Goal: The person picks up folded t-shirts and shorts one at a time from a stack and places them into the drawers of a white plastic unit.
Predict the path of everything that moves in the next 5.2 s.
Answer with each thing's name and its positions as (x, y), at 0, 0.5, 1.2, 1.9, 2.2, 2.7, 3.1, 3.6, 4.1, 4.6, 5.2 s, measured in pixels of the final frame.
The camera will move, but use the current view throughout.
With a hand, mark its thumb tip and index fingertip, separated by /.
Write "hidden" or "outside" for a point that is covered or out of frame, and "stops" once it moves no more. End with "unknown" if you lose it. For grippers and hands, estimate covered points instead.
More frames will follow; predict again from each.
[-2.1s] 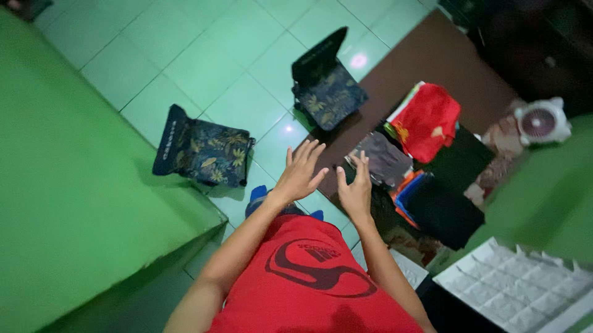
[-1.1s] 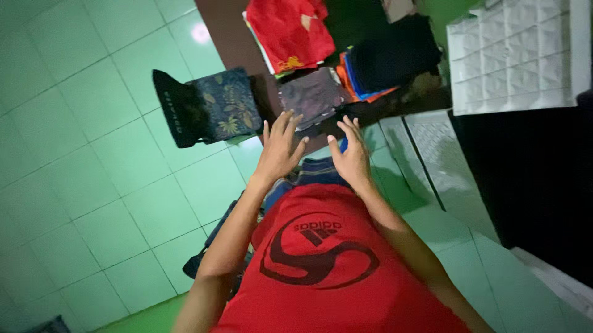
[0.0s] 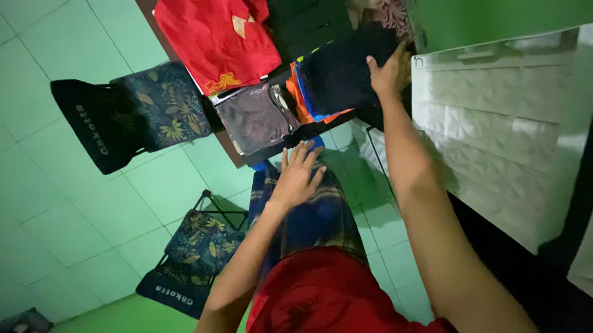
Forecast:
folded black shorts: (347, 71) (344, 74) (348, 112) (480, 186) (579, 228) outside outside outside outside hidden hidden
left hand: (323, 170)/(320, 148) (320, 169)/(316, 148) (316, 181)/(314, 170) (500, 133)/(513, 135) outside outside outside outside outside outside outside
right hand: (370, 60)/(406, 43) (359, 78)/(372, 66) (335, 114)/(360, 84) (564, 251)/(530, 206) outside outside outside outside outside outside outside

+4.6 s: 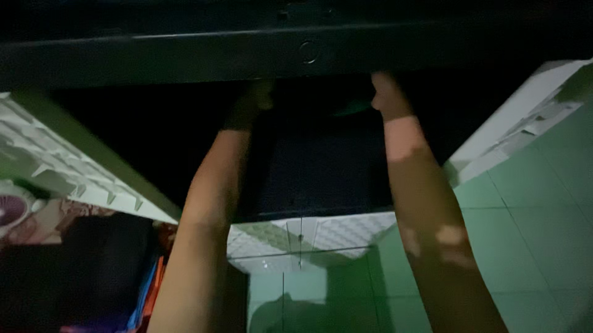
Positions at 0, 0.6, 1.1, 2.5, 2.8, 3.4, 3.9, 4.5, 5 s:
folded black shorts with white drawstring: (104, 268) (104, 268) (104, 268) (104, 268) (104, 268) (104, 268) (104, 268) (104, 268) outside
right hand: (370, 66)/(369, 70) (369, 54)/(374, 54) (339, 78)/(337, 78) unknown

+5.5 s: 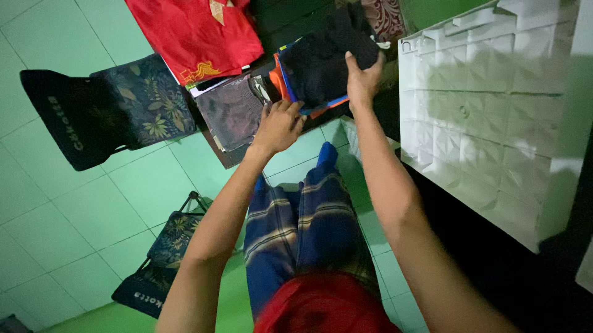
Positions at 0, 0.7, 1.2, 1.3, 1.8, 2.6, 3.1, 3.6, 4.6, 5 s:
folded black shorts with white drawstring: (329, 59) (297, 64) (287, 71) (288, 71) (293, 74) (306, 104) (426, 214) outside outside outside
left hand: (304, 120)/(301, 103) (289, 129)/(285, 116) (292, 132)/(286, 119) (292, 133)/(287, 120) (294, 133)/(291, 120) (299, 79)/(310, 68) (371, 109)/(396, 106) (516, 151)/(529, 161) outside outside
right hand: (348, 56)/(374, 49) (315, 63)/(338, 46) (306, 85)/(314, 61) (309, 85)/(319, 61) (315, 63)/(337, 49) (358, 113)/(363, 85) (496, 198)/(445, 151) (588, 258)/(560, 218) outside outside

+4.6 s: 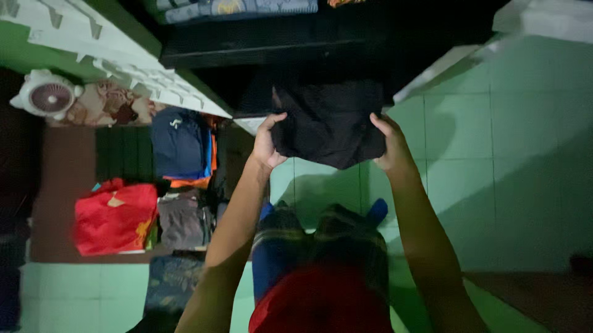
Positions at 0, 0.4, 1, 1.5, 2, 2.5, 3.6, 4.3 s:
folded black shorts with white drawstring: (328, 123) (320, 92) (330, 55) outside hidden hidden hidden hidden
left hand: (283, 113)/(302, 109) (279, 78)/(298, 74) (298, 36)/(311, 39) outside outside outside outside (359, 48)/(333, 14)
right hand: (368, 118)/(357, 115) (360, 92)/(353, 77) (368, 60)/(359, 40) outside outside outside outside (389, 45)/(397, 10)

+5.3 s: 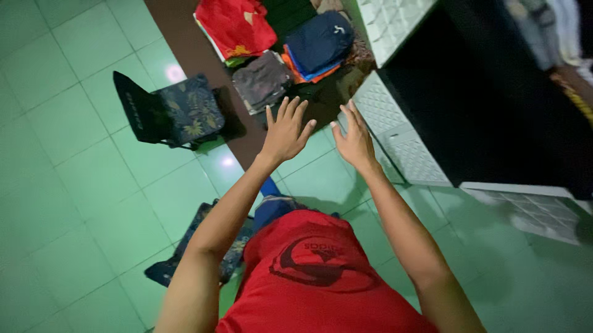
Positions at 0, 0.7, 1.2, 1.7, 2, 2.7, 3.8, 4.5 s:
folded navy shorts with white drawstring: (320, 42) (320, 42) (320, 42) (320, 42) (320, 42) (289, 108) (262, 116) (287, 112)
left hand: (313, 122)/(303, 100) (280, 116)/(272, 97) (279, 105)/(268, 87) (284, 97)/(274, 83) (280, 100)/(274, 88) (279, 102)/(275, 93) (250, 77)/(269, 70) (248, 66)/(273, 65)
right hand: (334, 124)/(344, 104) (315, 113)/(325, 97) (310, 104)/(321, 90) (302, 93)/(323, 79) (302, 77)/(330, 52) (285, 61)/(296, 57) (288, 59)/(288, 57) (311, 51)/(282, 43)

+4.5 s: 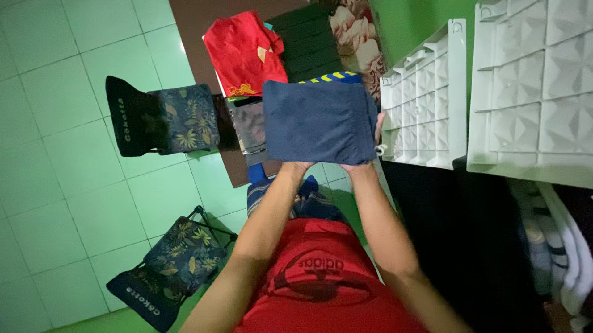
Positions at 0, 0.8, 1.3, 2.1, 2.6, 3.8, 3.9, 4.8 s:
folded navy shorts with white drawstring: (320, 122) hidden outside outside outside outside outside outside
left hand: (300, 109)/(328, 107) (241, 68)/(286, 58) (354, 72)/(394, 75) (580, 165)/outside outside/(591, 165) outside outside outside
right hand: (384, 114)/(348, 97) (350, 82)/(332, 72) (463, 144)/(450, 120) outside/(588, 225) outside outside outside outside

